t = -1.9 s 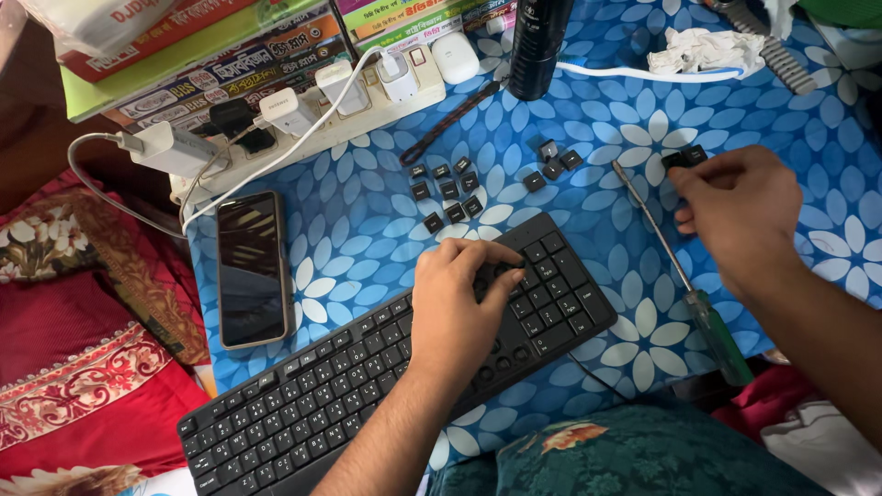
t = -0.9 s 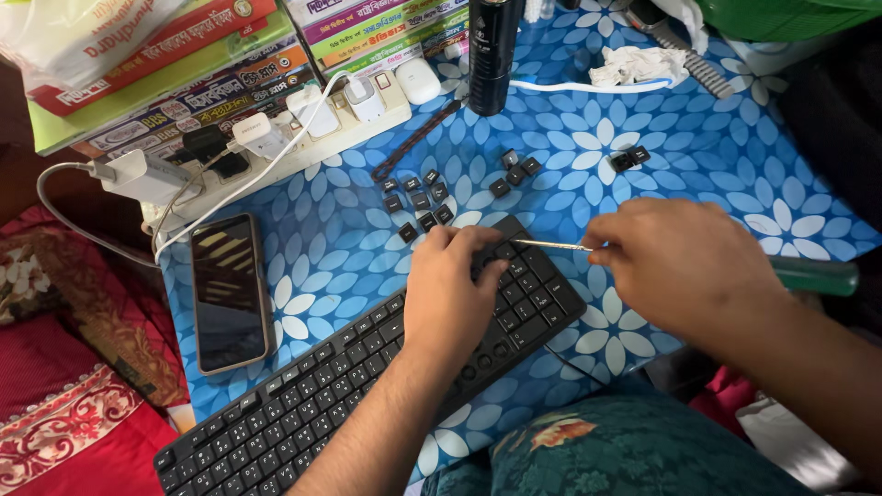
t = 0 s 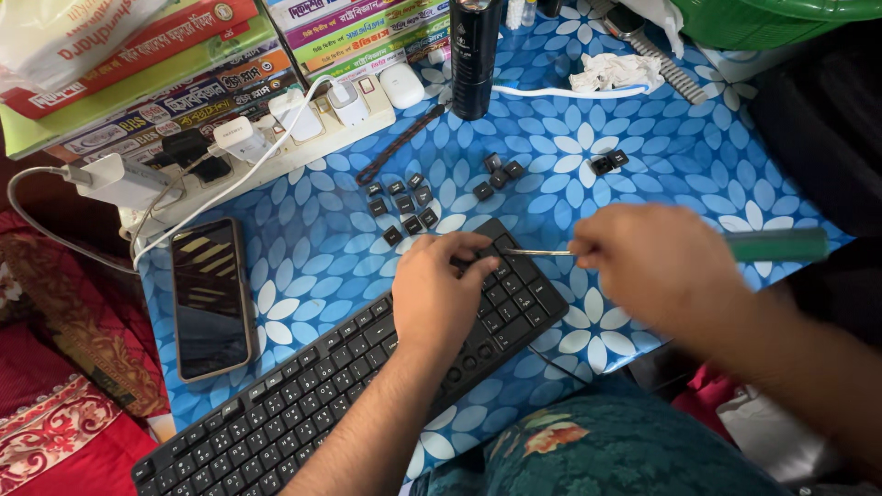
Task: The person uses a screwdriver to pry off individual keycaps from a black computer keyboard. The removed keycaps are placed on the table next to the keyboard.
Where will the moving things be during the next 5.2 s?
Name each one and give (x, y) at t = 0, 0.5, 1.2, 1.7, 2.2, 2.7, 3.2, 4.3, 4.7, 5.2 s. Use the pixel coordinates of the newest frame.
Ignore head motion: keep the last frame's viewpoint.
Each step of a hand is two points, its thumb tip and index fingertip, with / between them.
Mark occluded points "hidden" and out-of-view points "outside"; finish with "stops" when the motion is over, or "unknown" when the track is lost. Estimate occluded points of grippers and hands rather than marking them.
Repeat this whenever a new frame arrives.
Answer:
green-handled screwdriver: (668, 249) (626, 281) (657, 287) (666, 296) (662, 284) (681, 269) (670, 253) (689, 262) (683, 223) (650, 283)
small black keycap: hidden (482, 253) (514, 233) (574, 184) (586, 170) stops
left hand: (493, 265)/(482, 247) (491, 262)/(477, 248) (525, 238)/(512, 225) (581, 188)/(567, 181) (590, 160)/(585, 160) (538, 183)/(536, 175) (499, 263)/(495, 236) (511, 264)/(502, 232) (514, 260)/(502, 236) (521, 256)/(510, 239)
right hand: (580, 255)/(577, 251) (559, 276)/(566, 284) (624, 267)/(619, 258) (609, 289)/(610, 279) (600, 279)/(601, 276) (618, 268)/(619, 266) (586, 254)/(585, 248) (608, 269)/(592, 255) (601, 257)/(591, 244) (587, 268)/(588, 272)

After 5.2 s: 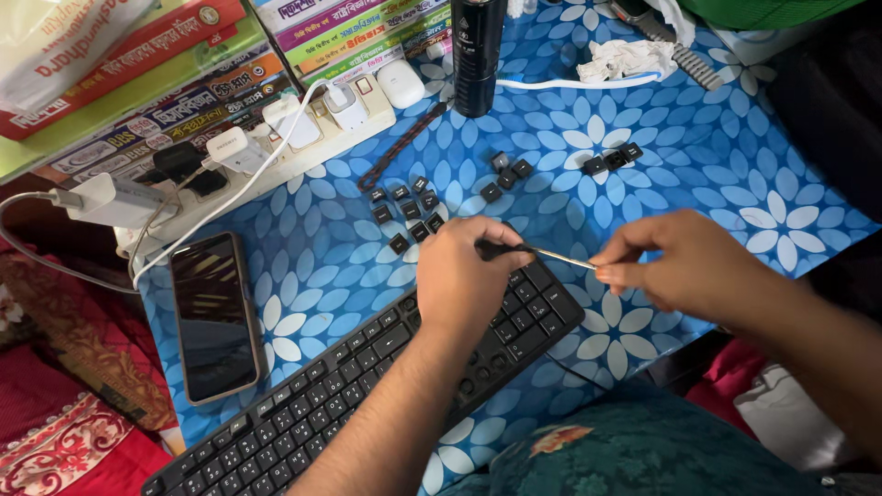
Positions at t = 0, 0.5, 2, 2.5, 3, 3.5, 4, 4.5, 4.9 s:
green-handled screwdriver: (661, 284) (696, 271) (694, 273) (720, 289) (717, 261) (694, 297) (666, 290) (676, 256) (740, 212)
small black keycap: (507, 249) (567, 194) (574, 176) stops
long black keycap: (537, 276) (537, 276) (537, 276) (537, 276) (537, 276) (537, 276) (581, 287) (619, 245) (659, 197)
left hand: (525, 262)/(512, 246) (568, 191)/(564, 184) (519, 310)/(502, 271) (542, 311)/(507, 270) (542, 307)/(506, 264) (541, 305)/(513, 269) (518, 303)/(506, 269) stops
right hand: (595, 272)/(596, 275) (645, 259)/(648, 260) (630, 283)/(633, 282) (630, 297)/(635, 286) (648, 292)/(616, 274) (615, 297)/(614, 295) (602, 301)/(619, 279) (627, 256)/(643, 254) (673, 200)/(687, 207)

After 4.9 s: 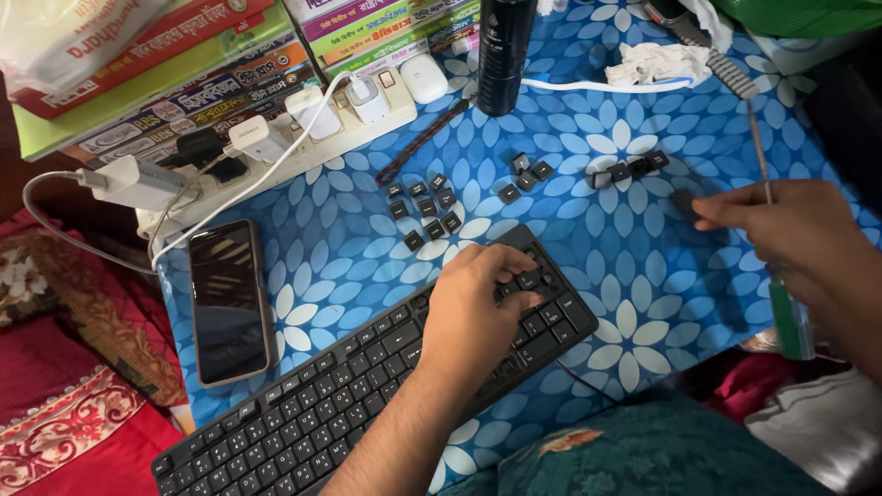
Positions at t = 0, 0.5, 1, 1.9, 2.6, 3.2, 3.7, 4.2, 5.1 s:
green-handled screwdriver: (772, 227) (758, 213) (757, 220) (734, 303) (722, 301) (688, 323) (661, 338) (661, 350) (659, 329)
long black keycap: (686, 207) (681, 186) (688, 179) (684, 190) stops
right hand: (701, 210)/(715, 219) (695, 189)/(708, 193) (689, 191)/(708, 190) (638, 308)/(625, 295) (607, 299)/(604, 283) (598, 306)/(596, 314) (594, 309)/(605, 325) (591, 305)/(601, 323) (573, 297)/(579, 309)

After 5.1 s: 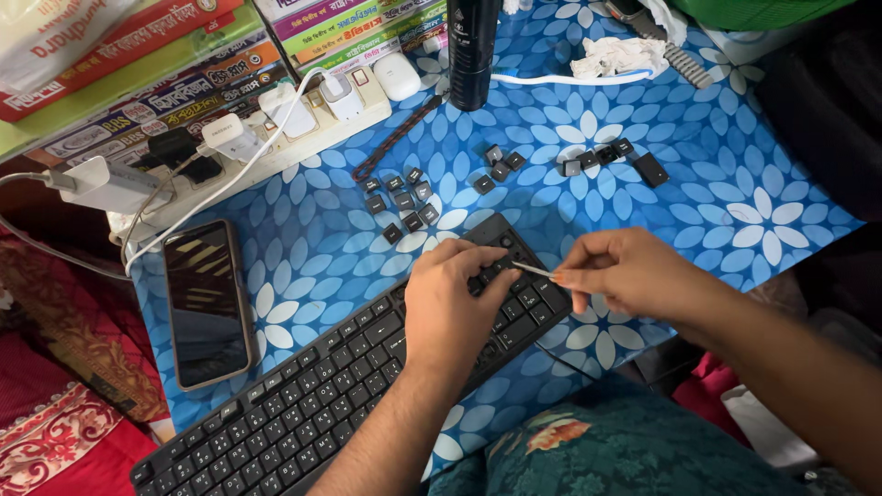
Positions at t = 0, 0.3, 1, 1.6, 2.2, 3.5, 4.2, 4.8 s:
green-handled screwdriver: (634, 300) (652, 303) (694, 226) (700, 198) (644, 257) (658, 239) (623, 281) (625, 259)
small black keycap: (503, 263) (545, 242) (625, 202) (624, 167) stops
small black keycap: hidden hidden hidden hidden hidden (490, 273) (496, 269) (531, 249)
left hand: (514, 275)/(500, 252) (514, 259)/(500, 241) (548, 262)/(536, 223) (513, 278)/(497, 251) (505, 290)/(486, 263) (501, 289)/(485, 263) (494, 279)/(484, 272) (528, 254)/(530, 241)
right hand: (553, 274)/(560, 287) (587, 253)/(577, 270) (628, 204)/(644, 207) (637, 164)/(665, 170) (546, 274)/(553, 265) (551, 270)/(560, 267) (544, 263)/(554, 282) (541, 261)/(553, 255)

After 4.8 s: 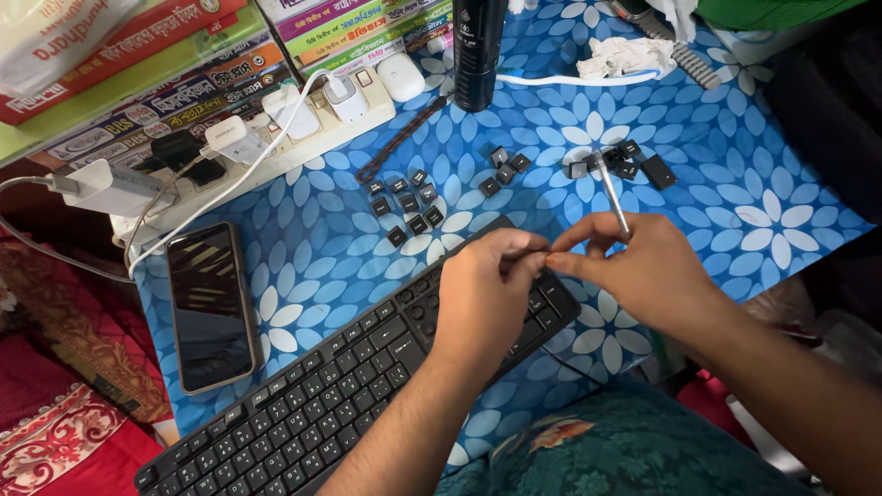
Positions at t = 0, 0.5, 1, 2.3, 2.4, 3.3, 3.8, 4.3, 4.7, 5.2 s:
green-handled screwdriver: (637, 262) (673, 225) (702, 184) (702, 190) (716, 187) (649, 238) (678, 241) (683, 226) (664, 231) (665, 228)
small black keycap: (542, 252) (548, 257) (538, 255) (538, 254) (538, 252) (565, 236) (607, 213) (618, 186) (615, 178) (611, 175)
left hand: (538, 257)/(540, 244) (544, 263)/(545, 253) (537, 262)/(537, 253) (535, 263)/(535, 255) (535, 261)/(535, 253) (559, 245)/(560, 228) (554, 248)/(541, 222) (538, 261)/(532, 248) (535, 265)/(532, 252) (528, 272)/(522, 256)
right hand: (551, 264)/(563, 257) (601, 222)/(605, 214) (629, 180)/(657, 166) (636, 179)/(681, 166) (655, 179)/(691, 171) (574, 235)/(574, 231) (615, 219)/(612, 214) (630, 191)/(632, 186) (608, 199)/(610, 192) (613, 185)/(616, 191)

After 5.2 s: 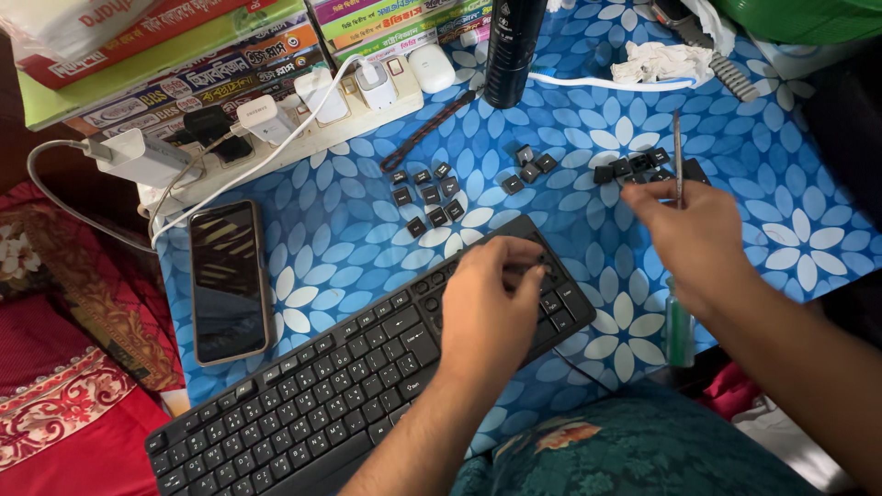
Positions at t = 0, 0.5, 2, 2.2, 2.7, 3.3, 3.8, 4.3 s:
green-handled screwdriver: (679, 240) (711, 272) (670, 243) (657, 251) (641, 260) (647, 263) (650, 284) (629, 298)
small black keycap: hidden hidden (488, 285) (488, 286) (486, 293) (488, 294) (493, 289) (543, 260)
left hand: (538, 273)/(534, 257) (523, 307)/(509, 271) (509, 308)/(495, 273) (508, 310)/(492, 275) (510, 310)/(493, 280) (509, 311)/(495, 278) (507, 298)/(493, 276) (554, 277)/(549, 250)
right hand: (630, 192)/(632, 199) (582, 272)/(611, 277) (555, 275)/(576, 267) (552, 278)/(581, 277) (538, 284)/(563, 281) (542, 285)/(573, 284) (545, 283)/(570, 295) (558, 272)/(564, 261)

